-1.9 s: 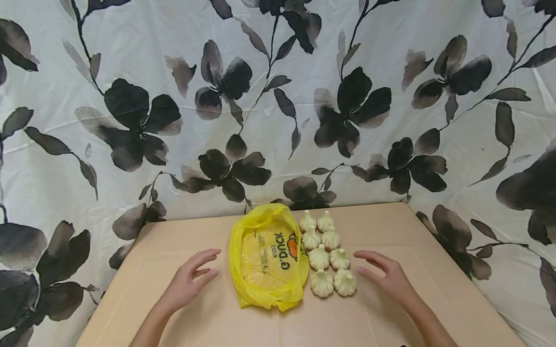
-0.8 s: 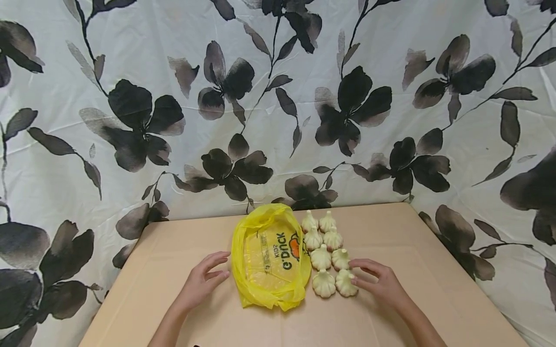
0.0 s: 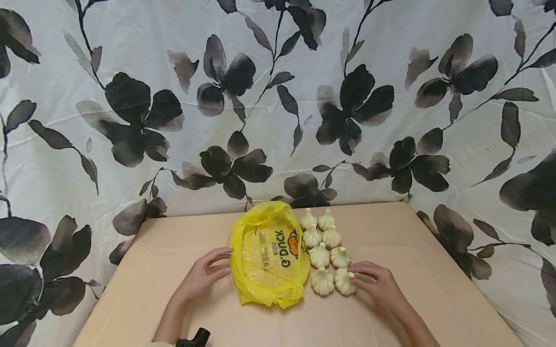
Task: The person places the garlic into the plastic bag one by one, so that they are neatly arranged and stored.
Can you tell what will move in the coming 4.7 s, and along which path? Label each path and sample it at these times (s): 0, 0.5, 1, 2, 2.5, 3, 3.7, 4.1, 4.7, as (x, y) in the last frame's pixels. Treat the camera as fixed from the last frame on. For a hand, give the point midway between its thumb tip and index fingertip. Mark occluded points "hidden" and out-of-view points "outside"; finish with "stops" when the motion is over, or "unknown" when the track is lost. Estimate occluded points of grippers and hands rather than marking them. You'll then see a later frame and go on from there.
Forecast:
white garlic bulb: (345, 281) (345, 282) (344, 276) (335, 261) (330, 244) (327, 227) (325, 227) (317, 237) (308, 237)
left hand: (229, 261) (228, 260) (229, 262) (230, 263) (237, 255) (248, 245) (252, 242) (248, 250) (248, 251)
right hand: (349, 278) (349, 275) (348, 269) (338, 254) (333, 238) (329, 221) (324, 221) (317, 230) (308, 230)

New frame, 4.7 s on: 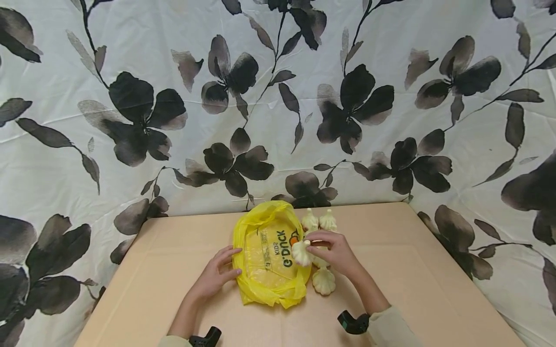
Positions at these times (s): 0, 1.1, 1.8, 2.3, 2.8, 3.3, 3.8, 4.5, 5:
white garlic bulb: (302, 254) (284, 258) (272, 262) (266, 266) (259, 271) stops
right hand: (304, 247) (282, 251) (270, 255) (265, 258) (255, 263) (250, 265) (250, 266) (253, 263) (257, 262)

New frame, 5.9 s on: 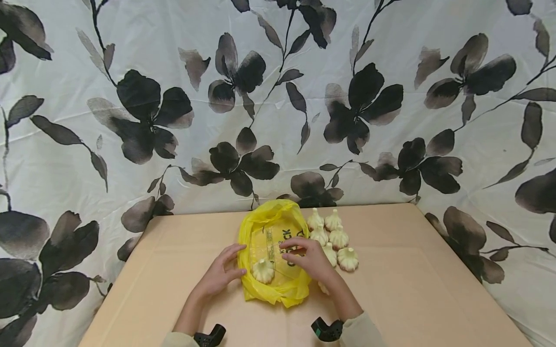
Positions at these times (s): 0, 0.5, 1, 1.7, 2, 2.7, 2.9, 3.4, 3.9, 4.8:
white garlic bulb: (324, 287) (324, 287) (324, 287) (324, 287) (324, 287) (324, 287) (324, 287) (324, 287) (324, 287) (338, 261)
left hand: (243, 261) (246, 258) (246, 258) (246, 258) (245, 257) (250, 253) stops
right hand: (279, 253) (286, 249) (293, 250) (303, 251) (307, 252) (320, 248) (322, 247) (326, 247) (329, 250) (329, 260)

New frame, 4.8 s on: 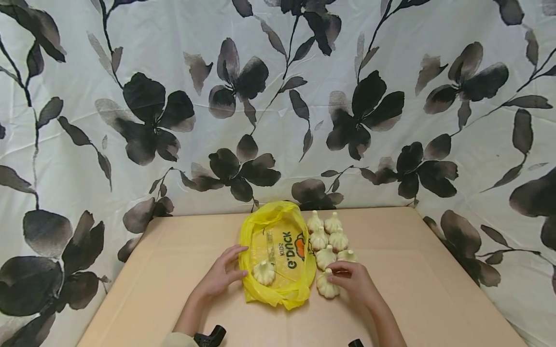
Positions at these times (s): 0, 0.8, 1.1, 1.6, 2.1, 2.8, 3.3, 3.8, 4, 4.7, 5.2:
white garlic bulb: (328, 284) (324, 277) (319, 271) (305, 264) (296, 266) (288, 268) (287, 271) stops
right hand: (326, 276) (322, 269) (318, 263) (304, 256) (295, 257) (285, 260) (284, 263) (283, 263) (284, 262) (292, 258) (307, 257)

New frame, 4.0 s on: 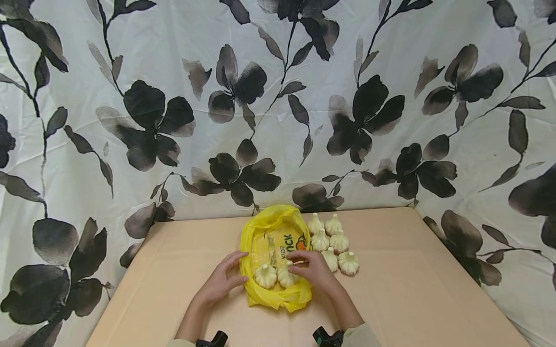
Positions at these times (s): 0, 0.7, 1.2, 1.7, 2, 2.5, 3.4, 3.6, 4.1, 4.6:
right hand: (285, 265) (293, 261) (308, 260) (317, 260) (322, 260) (323, 261) (333, 262) (334, 261) (343, 254) (348, 254)

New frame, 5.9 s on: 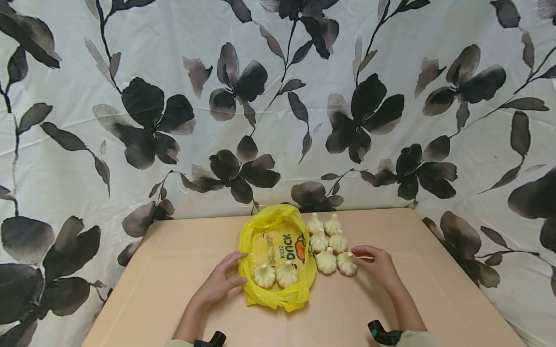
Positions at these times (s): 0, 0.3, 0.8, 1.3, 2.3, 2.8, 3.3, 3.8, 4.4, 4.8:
white garlic bulb: (347, 263) (347, 263) (345, 268) (345, 271) (344, 275) (337, 270) (319, 273) (305, 271) (292, 273) (286, 275)
left hand: (245, 269) (245, 269) (242, 272) (242, 271) (243, 271) (243, 269) (240, 272) (239, 275) (235, 279) (234, 281)
right hand: (352, 257) (350, 256) (346, 260) (347, 261) (347, 262) (340, 259) (323, 261) (310, 259) (297, 260) (293, 262)

